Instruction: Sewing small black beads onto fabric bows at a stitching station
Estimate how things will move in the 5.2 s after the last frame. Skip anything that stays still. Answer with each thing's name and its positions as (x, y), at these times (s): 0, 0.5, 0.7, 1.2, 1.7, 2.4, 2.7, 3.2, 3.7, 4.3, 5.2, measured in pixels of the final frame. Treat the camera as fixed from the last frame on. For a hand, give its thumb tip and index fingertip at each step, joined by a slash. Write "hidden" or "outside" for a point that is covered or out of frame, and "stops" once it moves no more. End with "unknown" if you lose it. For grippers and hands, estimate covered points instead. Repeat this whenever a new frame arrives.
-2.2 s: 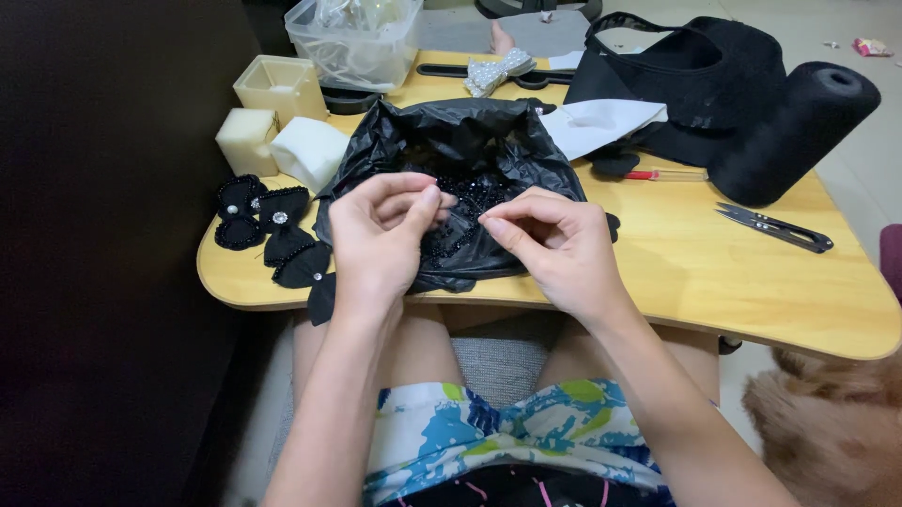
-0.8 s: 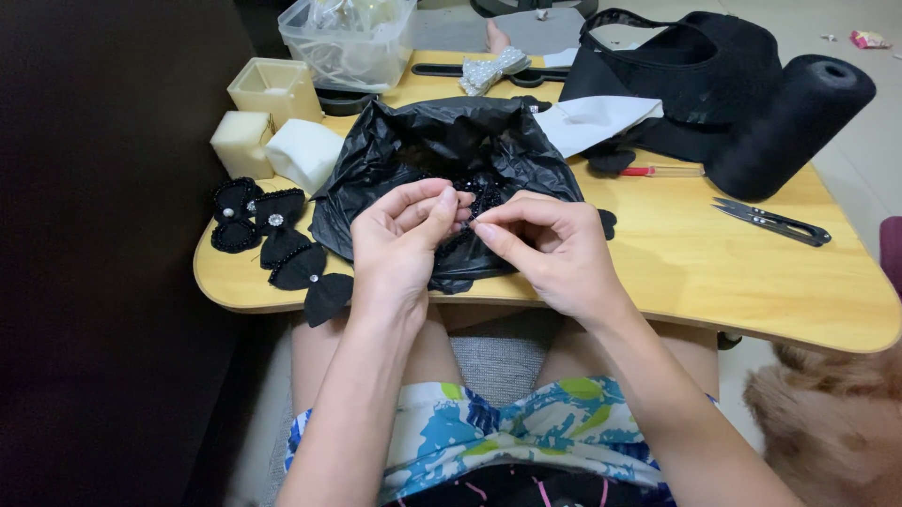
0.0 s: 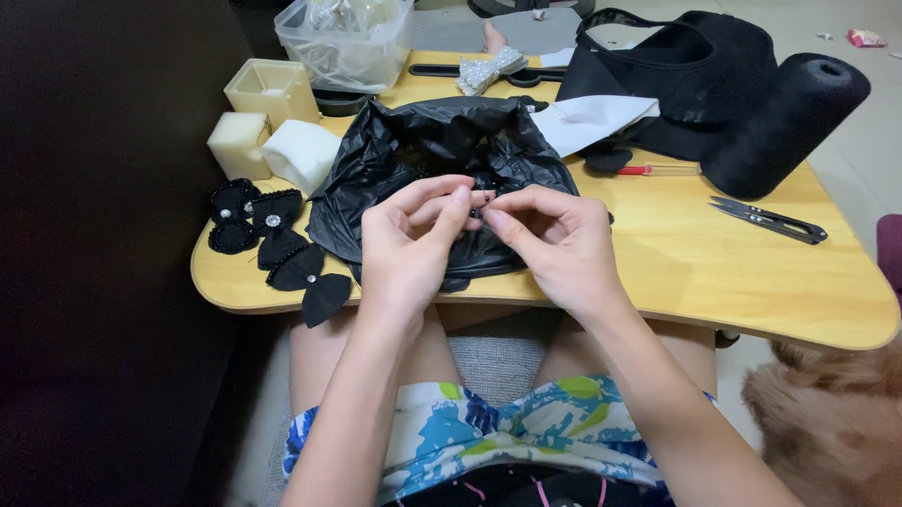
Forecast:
thin sewing needle: (475, 208) (497, 185) (507, 178) (496, 189) (489, 192) (488, 195) (482, 201) (474, 212) (471, 217) (475, 211) (486, 210)
left hand: (468, 190)/(471, 176) (463, 226)/(477, 209) (412, 222)/(418, 210) (401, 229)/(408, 217) (396, 244)/(399, 235) (434, 244)/(424, 253) (432, 192)/(433, 199) (455, 203)/(440, 181) (456, 205)/(441, 183) (456, 199)/(441, 182) (473, 200)/(454, 183)
right hand: (486, 218)/(482, 211) (505, 199)/(502, 188) (522, 187)/(513, 181) (498, 207)/(500, 194) (495, 213)/(495, 198) (494, 215)/(494, 201) (490, 222)/(488, 208) (489, 227)/(485, 220) (485, 232)/(482, 225) (487, 226)/(484, 219) (498, 224)/(493, 220)

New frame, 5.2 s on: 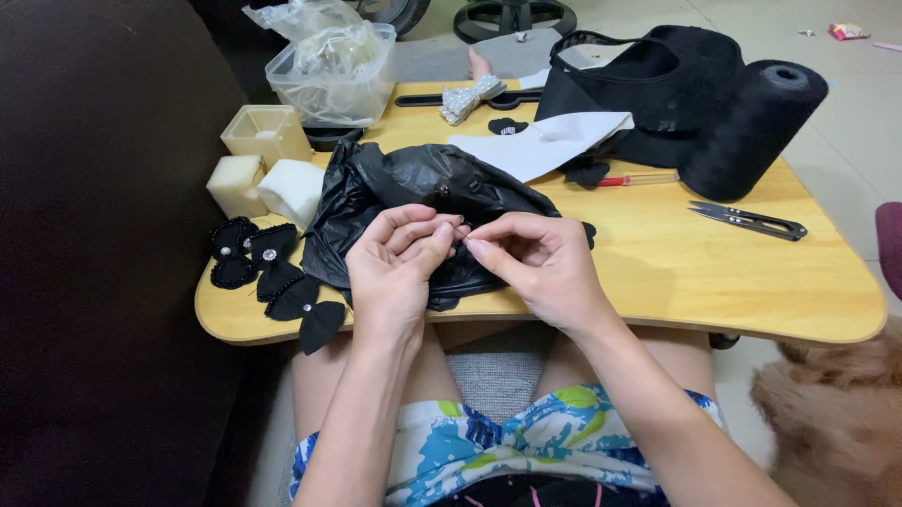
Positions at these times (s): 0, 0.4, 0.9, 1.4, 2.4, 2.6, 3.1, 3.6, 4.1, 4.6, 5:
thin sewing needle: (461, 237) (456, 237) (454, 239) (454, 239) (471, 197) (469, 195) (426, 211) (472, 148) (483, 158) (487, 169) (487, 171)
black plastic bag of beads: (437, 211) (437, 211) (437, 211) (437, 211) (429, 215) (429, 210) (431, 210) (427, 213) (417, 213) stops
left hand: (449, 227)/(431, 212) (444, 229)/(428, 213) (440, 226)/(428, 212) (442, 226)/(430, 212) (370, 231)/(407, 189) (370, 225)/(410, 177) (391, 216)/(410, 168) (401, 230)/(446, 203) (427, 228)/(467, 216) (401, 241)/(416, 235) (402, 237)/(403, 224)
right hand: (473, 249)/(468, 246) (469, 250)/(465, 246) (468, 250)/(464, 247) (466, 250)/(462, 244) (485, 212)/(478, 202) (486, 210)/(479, 203) (440, 214)/(434, 216) (484, 157)/(477, 151) (494, 170)/(491, 164) (497, 180)/(493, 173) (496, 182)/(495, 176)

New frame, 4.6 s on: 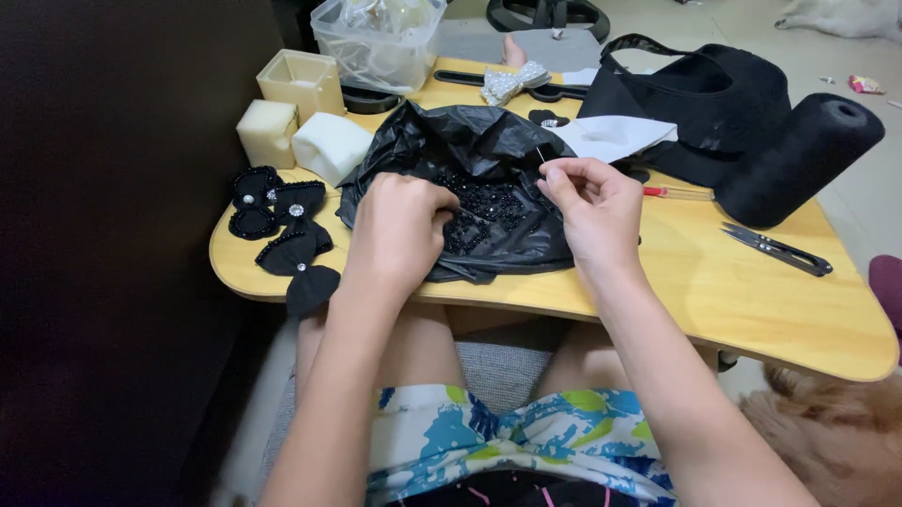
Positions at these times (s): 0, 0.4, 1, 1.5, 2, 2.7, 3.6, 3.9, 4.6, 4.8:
thin sewing needle: (541, 156) (540, 159) (535, 163) (534, 163) (533, 164) (535, 168) (506, 194) (506, 195) (531, 193) (517, 198)
left hand: (438, 216)/(454, 213) (442, 212)/(446, 198) (457, 217)/(443, 221) (431, 223)/(430, 228) (450, 225)/(442, 221) (426, 163)/(430, 165) (496, 183)/(486, 171) (489, 183)/(484, 175) (522, 198)/(506, 185) (518, 213)/(506, 196)
right hand: (549, 169)/(546, 162) (547, 172)/(547, 165) (541, 178)/(541, 170) (540, 177)/(539, 170) (539, 177)/(538, 171) (545, 174)/(538, 166) (513, 209)/(509, 202) (510, 212)/(507, 206) (522, 197)/(535, 188) (520, 205)/(519, 189)

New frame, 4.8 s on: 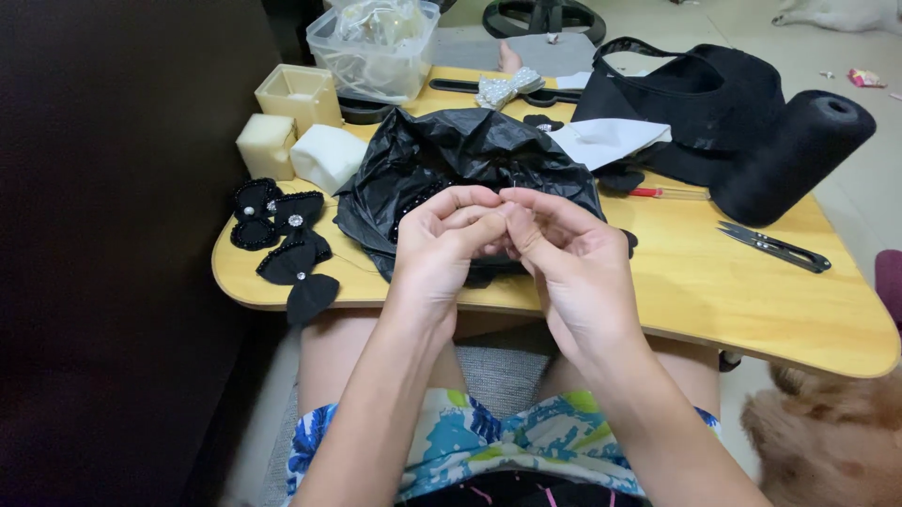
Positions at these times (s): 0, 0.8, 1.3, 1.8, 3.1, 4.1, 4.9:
black fabric bow with rhinestone: (300, 277) (316, 300) (370, 284) (424, 293) (457, 282) (458, 287) (207, 260)
thin sewing needle: (505, 201) (661, 150) (642, 144) hidden (659, 235) (659, 235) hidden
left hand: (509, 216)/(498, 200) (357, 223)/(355, 209) (364, 225)/(360, 206) (440, 247)/(444, 231) (441, 265)/(459, 256) (448, 251)/(455, 251) (189, 226)/(216, 220)
right hand: (509, 208)/(508, 193) (677, 148)/(657, 154) (645, 148)/(637, 155) (453, 217)/(442, 176) (484, 247)/(475, 245) (474, 244)/(467, 239) (503, 191)/(499, 200)

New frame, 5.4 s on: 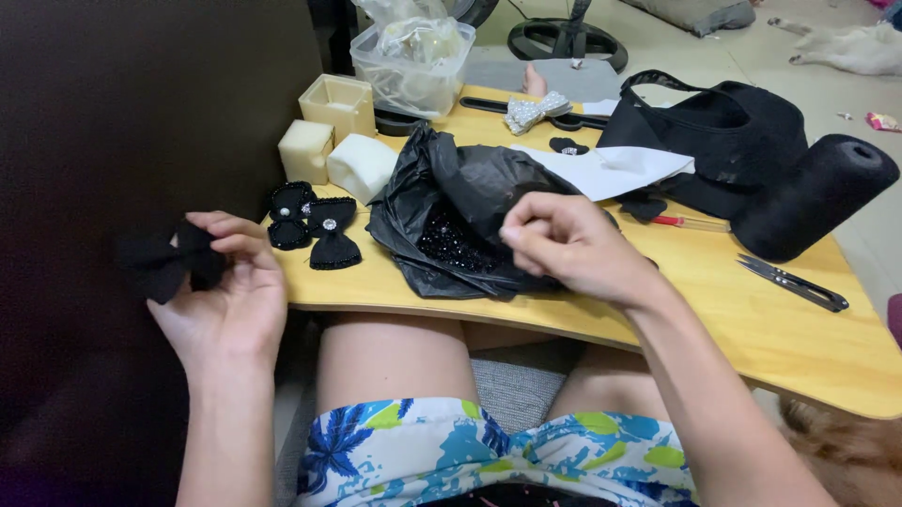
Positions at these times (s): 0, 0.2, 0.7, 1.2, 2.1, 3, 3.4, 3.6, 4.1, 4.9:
black fabric bow with rhinestone: (172, 261) (174, 260) (172, 261) (287, 271) (311, 280) (308, 283) (294, 284) (296, 279) (290, 270) (454, 263)
thin sewing needle: hidden hidden (507, 219) (504, 209) (496, 186) (459, 220) (524, 169) (553, 161) (624, 162) (455, 218)
black plastic bag of beads: (476, 214) (484, 215) (490, 214) (497, 212) (509, 214) stops
left hand: (176, 252)/(192, 215) (184, 247)/(190, 215) (176, 249)/(187, 221) (294, 230)/(311, 229) (305, 246)/(318, 246) (298, 250)/(310, 248) (279, 246)/(291, 250) (278, 246)/(289, 250) (262, 249)/(271, 248) (437, 235)/(446, 226)
right hand: (510, 239)/(510, 251) (455, 256)/(456, 269) (534, 209)/(534, 216) (525, 216)/(518, 201) (506, 186)/(500, 207) (471, 213)/(466, 224) (533, 168)/(526, 178) (564, 159)/(554, 173) (629, 158)/(626, 172) (474, 236)/(459, 239)

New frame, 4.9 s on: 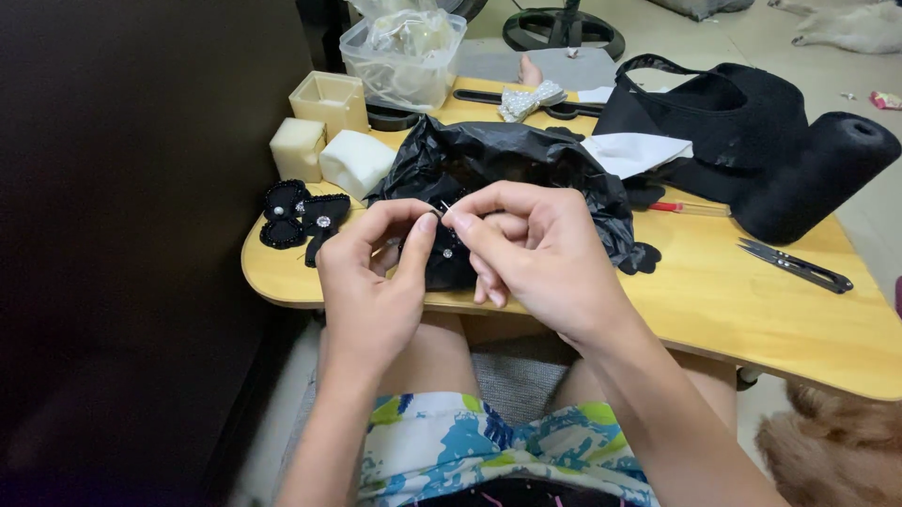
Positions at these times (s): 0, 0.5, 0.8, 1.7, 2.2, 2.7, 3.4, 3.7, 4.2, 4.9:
black fabric bow with rhinestone: (445, 255) (448, 252) (448, 251) (449, 254) (449, 257) (463, 260) (471, 271) (446, 275) (403, 290) (390, 306)
thin sewing needle: (444, 208) (443, 212) (444, 211) (450, 209) (446, 210) (450, 194) (682, 127) (716, 137) (715, 147) (729, 152)
left hand: (427, 227)/(436, 217) (430, 225)/(437, 212) (431, 226)/(437, 213) (437, 224)/(437, 206) (435, 230)/(433, 212) (449, 235)/(456, 217) (461, 244)/(469, 231) (433, 245)/(441, 225) (395, 258)/(400, 246) (388, 270)/(400, 265)
right hand: (463, 226)/(449, 230) (459, 231)/(449, 242) (461, 232)/(451, 243) (464, 227)/(452, 236) (458, 223)/(454, 244) (464, 225)/(474, 234) (706, 122)/(679, 135) (735, 128)/(704, 148) (734, 140)/(704, 162) (745, 150)/(715, 164)

